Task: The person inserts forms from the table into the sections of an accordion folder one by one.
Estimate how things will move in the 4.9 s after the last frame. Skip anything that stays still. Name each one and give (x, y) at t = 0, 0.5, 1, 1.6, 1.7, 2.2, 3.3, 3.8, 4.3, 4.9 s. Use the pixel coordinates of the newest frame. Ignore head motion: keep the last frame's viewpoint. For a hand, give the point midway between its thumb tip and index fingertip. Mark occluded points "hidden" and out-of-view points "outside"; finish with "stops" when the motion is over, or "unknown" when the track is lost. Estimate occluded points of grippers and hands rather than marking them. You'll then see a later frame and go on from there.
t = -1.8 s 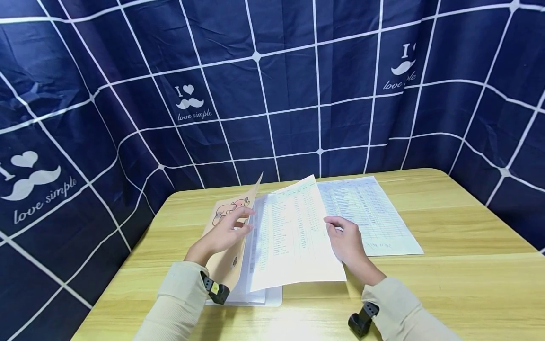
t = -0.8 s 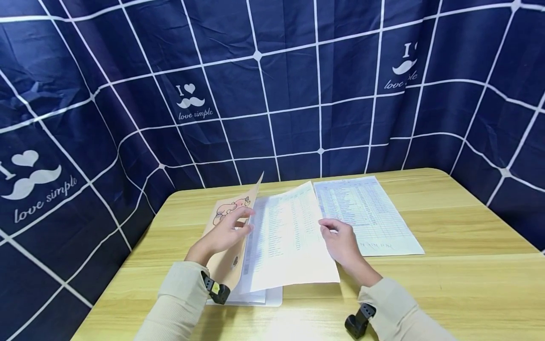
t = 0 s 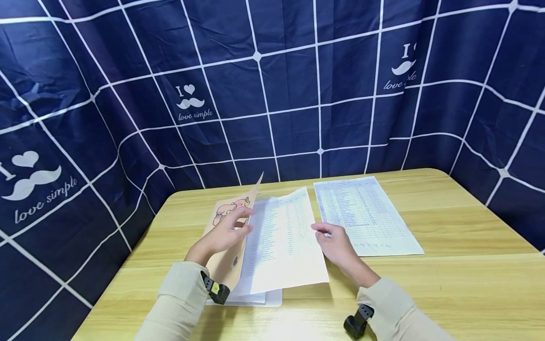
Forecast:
white printed form: (280, 241) (273, 242) (265, 242) (258, 243) (257, 243) (254, 243) (251, 243) stops
right hand: (322, 230) (318, 236) (306, 240) (297, 242) (296, 242) (290, 244) (282, 245) (280, 245) (281, 244) (282, 241)

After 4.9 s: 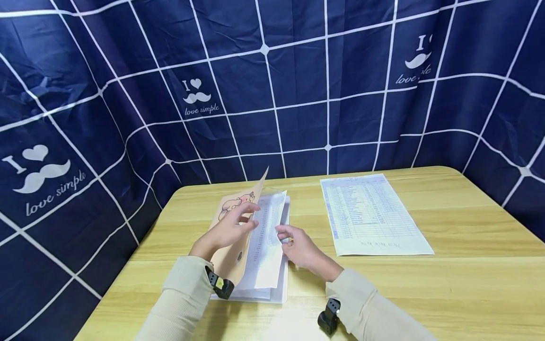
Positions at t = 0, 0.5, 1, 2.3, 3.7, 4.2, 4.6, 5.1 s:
right hand: (287, 239) (286, 236) (282, 235) (306, 232) (402, 218) (416, 221) (416, 222) (415, 226)

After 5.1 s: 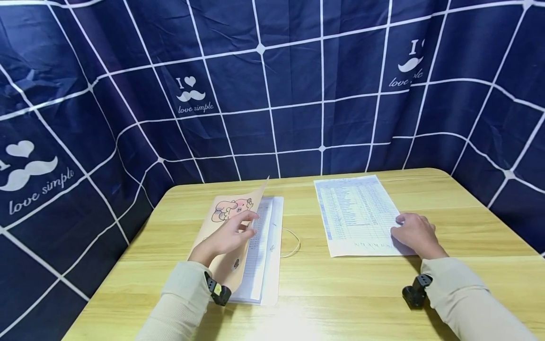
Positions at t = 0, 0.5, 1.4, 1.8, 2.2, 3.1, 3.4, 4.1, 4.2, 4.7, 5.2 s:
white printed form: (365, 214) (365, 215) (358, 215) (356, 214) (351, 212) (339, 206) (332, 208) (318, 216) (316, 217) (309, 223) (302, 227)
right hand: (407, 227) (408, 227) (403, 230) (401, 226) (397, 221) (389, 212) (382, 213) (368, 217) (365, 218) (355, 221) (344, 223)

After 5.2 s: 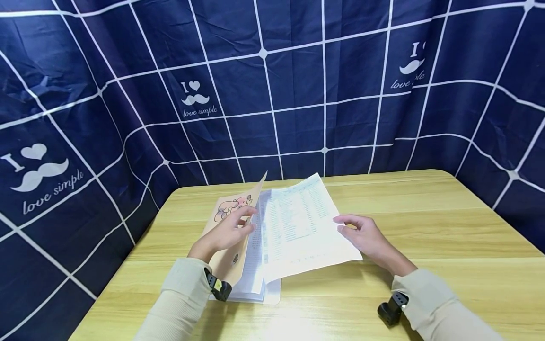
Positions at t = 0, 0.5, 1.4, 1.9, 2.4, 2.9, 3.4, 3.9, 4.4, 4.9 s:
white printed form: (304, 228) (298, 232) (292, 231) (287, 234) (280, 238) (276, 237) (268, 238) (262, 238) (259, 238) (257, 239)
right hand: (345, 224) (338, 228) (331, 231) (325, 233) (320, 239) (317, 239) (306, 242) (296, 245) (292, 245) (285, 246)

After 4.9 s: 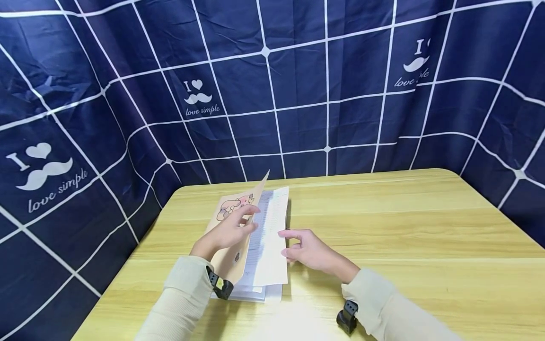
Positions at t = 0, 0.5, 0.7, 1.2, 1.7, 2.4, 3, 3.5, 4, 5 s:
left hand: (266, 219) (266, 218) (266, 218) (266, 219) (266, 220) (265, 220) (265, 218) (265, 221) (276, 234) unknown
right hand: (288, 245) (282, 246) (279, 246) (272, 247) (269, 249) (263, 250) (266, 249) (264, 249) (270, 250) unknown

